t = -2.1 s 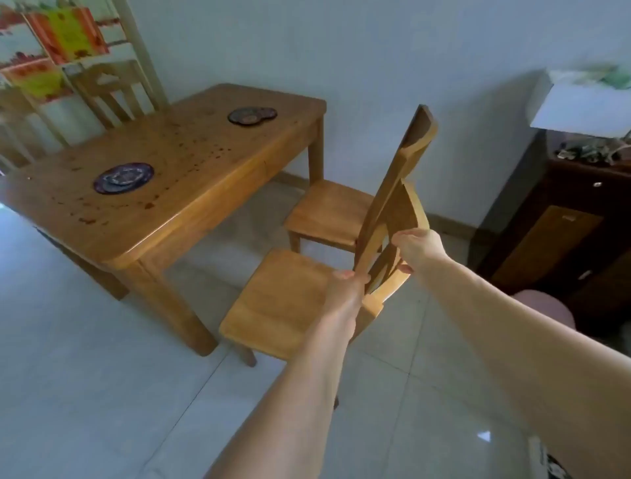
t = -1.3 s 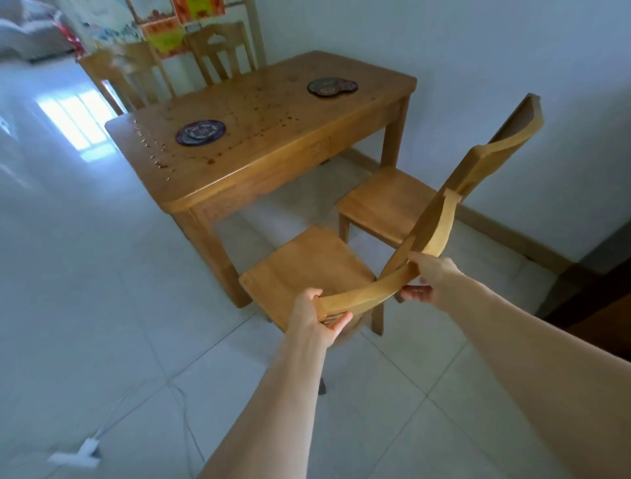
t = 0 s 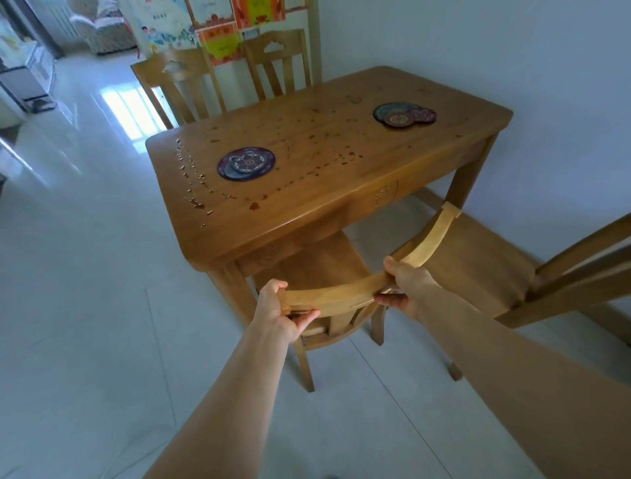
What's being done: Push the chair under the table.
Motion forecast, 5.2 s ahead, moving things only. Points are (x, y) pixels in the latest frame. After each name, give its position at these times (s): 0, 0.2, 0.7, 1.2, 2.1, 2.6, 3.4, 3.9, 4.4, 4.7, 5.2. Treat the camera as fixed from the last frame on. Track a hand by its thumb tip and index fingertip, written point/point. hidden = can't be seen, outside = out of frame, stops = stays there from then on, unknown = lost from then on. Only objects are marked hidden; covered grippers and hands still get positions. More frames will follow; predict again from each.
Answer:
wooden dining chair: (335, 293) (326, 284) (309, 268) (302, 260) (302, 253) stops
wooden dining chair: (513, 281) (513, 281) (513, 281) (513, 281) (513, 281) (521, 260) (513, 268) (490, 260) (469, 229) (459, 214) (451, 188)
left hand: (298, 282)/(292, 297) (287, 265)/(280, 280) (264, 234)/(254, 250) (254, 221)/(248, 241) (394, 240)/(399, 244) outside (610, 250)/(587, 267) (535, 224)/(531, 238) (491, 185)/(479, 201) (472, 169)/(464, 183) (446, 146)/(440, 161)
right hand: (381, 260)/(390, 271) (364, 244)/(373, 254) (331, 215)/(340, 224) (319, 206)/(332, 215) (458, 209)/(448, 220) outside outside (616, 216)/(626, 223) (561, 174)/(562, 184) (537, 156)/(536, 167) (503, 129)/(505, 140)

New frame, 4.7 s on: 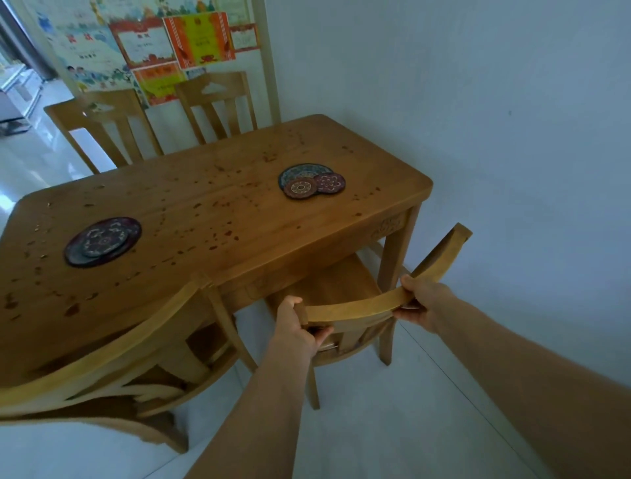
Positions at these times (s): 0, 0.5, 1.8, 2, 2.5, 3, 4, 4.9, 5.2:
wooden dining chair: (350, 314) (342, 271) (314, 329) stops
left hand: (308, 296)/(305, 310) (300, 251)/(298, 266) (257, 284)/(270, 286) (179, 340)/(200, 332) outside outside outside outside outside
right hand: (398, 279)/(402, 289) (375, 230)/(383, 241) (332, 257)/(318, 270) (302, 298)/(279, 312) outside outside outside outside outside

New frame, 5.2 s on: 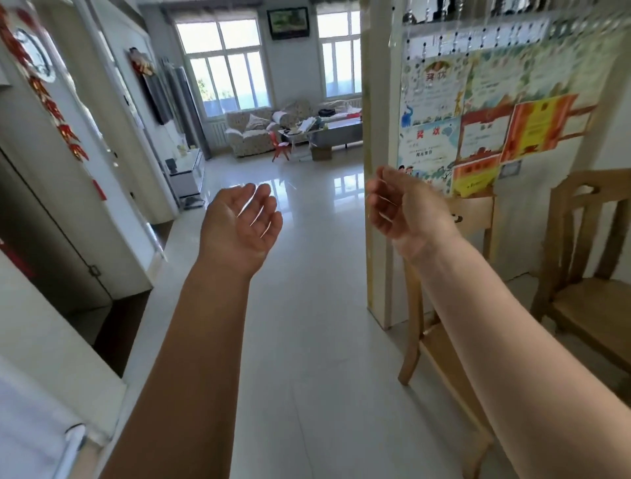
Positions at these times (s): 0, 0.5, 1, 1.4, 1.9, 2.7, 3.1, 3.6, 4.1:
wooden dining chair: (444, 331) (444, 331) (444, 331) (444, 331) (482, 319) (515, 336) (542, 367) (587, 405) (614, 424)
left hand: (248, 191)/(260, 186) (309, 157)/(315, 155) (368, 149)/(371, 149) (419, 176)/(419, 177) (434, 208)/(434, 215) (458, 240)/(461, 245) (507, 265)/(510, 270) (574, 296)/(569, 299) (616, 316)/(602, 316)
right hand: (382, 174)/(378, 174) (375, 150)/(372, 147) (409, 148)/(405, 146) (437, 176)/(434, 174) (421, 202)/(424, 207) (436, 244)/(442, 242) (482, 272)/(483, 269) (543, 314)/(547, 312) (577, 338)/(585, 334)

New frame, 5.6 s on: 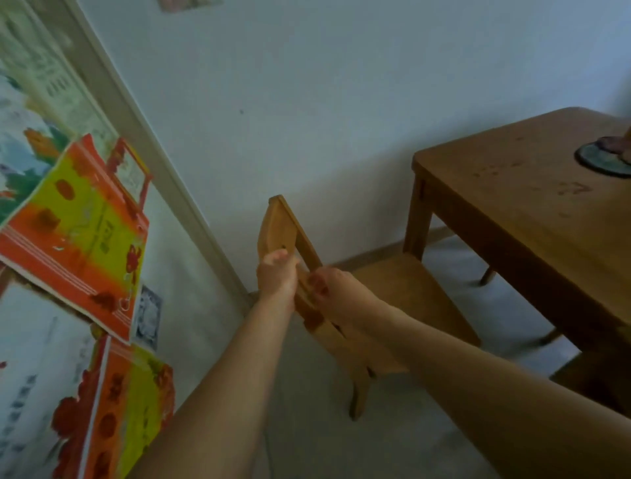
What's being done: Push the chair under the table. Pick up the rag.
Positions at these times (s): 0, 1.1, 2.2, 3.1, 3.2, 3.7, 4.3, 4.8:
wooden dining chair: (365, 301) (399, 282) (457, 248) (600, 279) (600, 279) (600, 279) hidden hidden
left hand: (295, 258)/(286, 251) (377, 272)/(363, 265) (481, 221)/(444, 216) (614, 182)/(594, 183) outside outside unknown
right hand: (308, 285)/(312, 295) (391, 300)/(383, 280) (498, 245)/(492, 230) outside outside unknown

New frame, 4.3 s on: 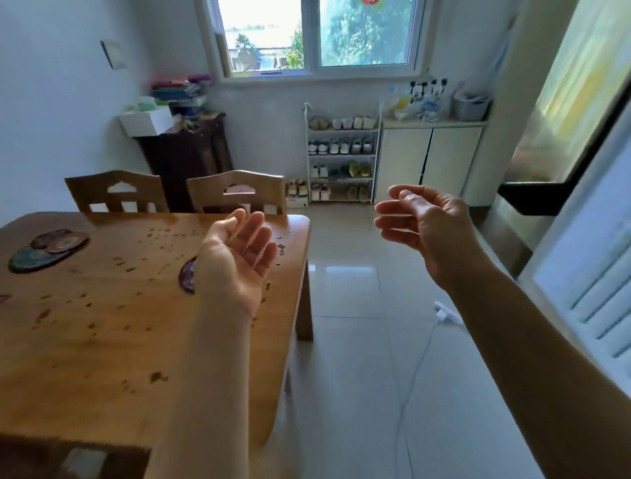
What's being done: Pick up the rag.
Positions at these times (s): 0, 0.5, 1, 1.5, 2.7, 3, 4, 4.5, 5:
brown rag: hidden hidden hidden (187, 124) (187, 124) (187, 124) (187, 124) (184, 126) (174, 100)
left hand: (237, 221)/(248, 212) (299, 149)/(307, 142) (314, 113)/(319, 108) (300, 95)/(303, 91) (222, 91)/(224, 88) (211, 90)/(212, 88) (182, 110)/(183, 110) (175, 117)/(176, 118) (176, 100)/(172, 104)
right hand: (404, 197)/(390, 196) (411, 132)/(400, 131) (384, 103)/(376, 102) (346, 84)/(340, 84) (243, 80)/(240, 81) (228, 78)/(226, 79) (189, 108)/(187, 108) (187, 126)/(183, 124) (173, 95)/(173, 98)

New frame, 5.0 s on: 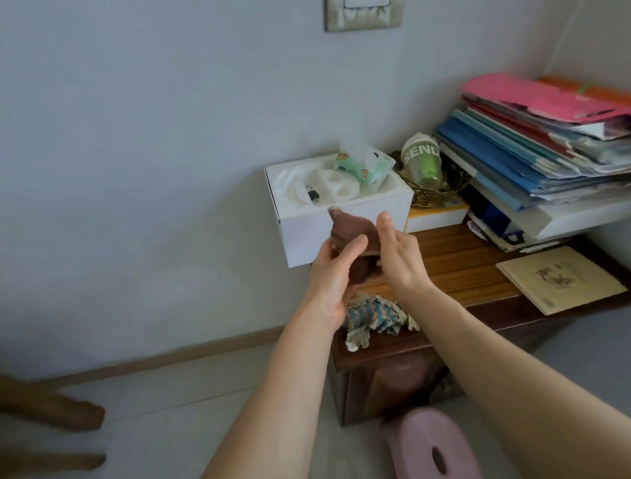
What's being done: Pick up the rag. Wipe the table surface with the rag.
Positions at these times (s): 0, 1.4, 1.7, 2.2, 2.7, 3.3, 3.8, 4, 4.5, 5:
brown rag: (355, 242) outside hidden hidden hidden outside outside outside outside outside
left hand: (368, 241)/(360, 235) outside unknown
right hand: (379, 213)/(350, 237) outside unknown

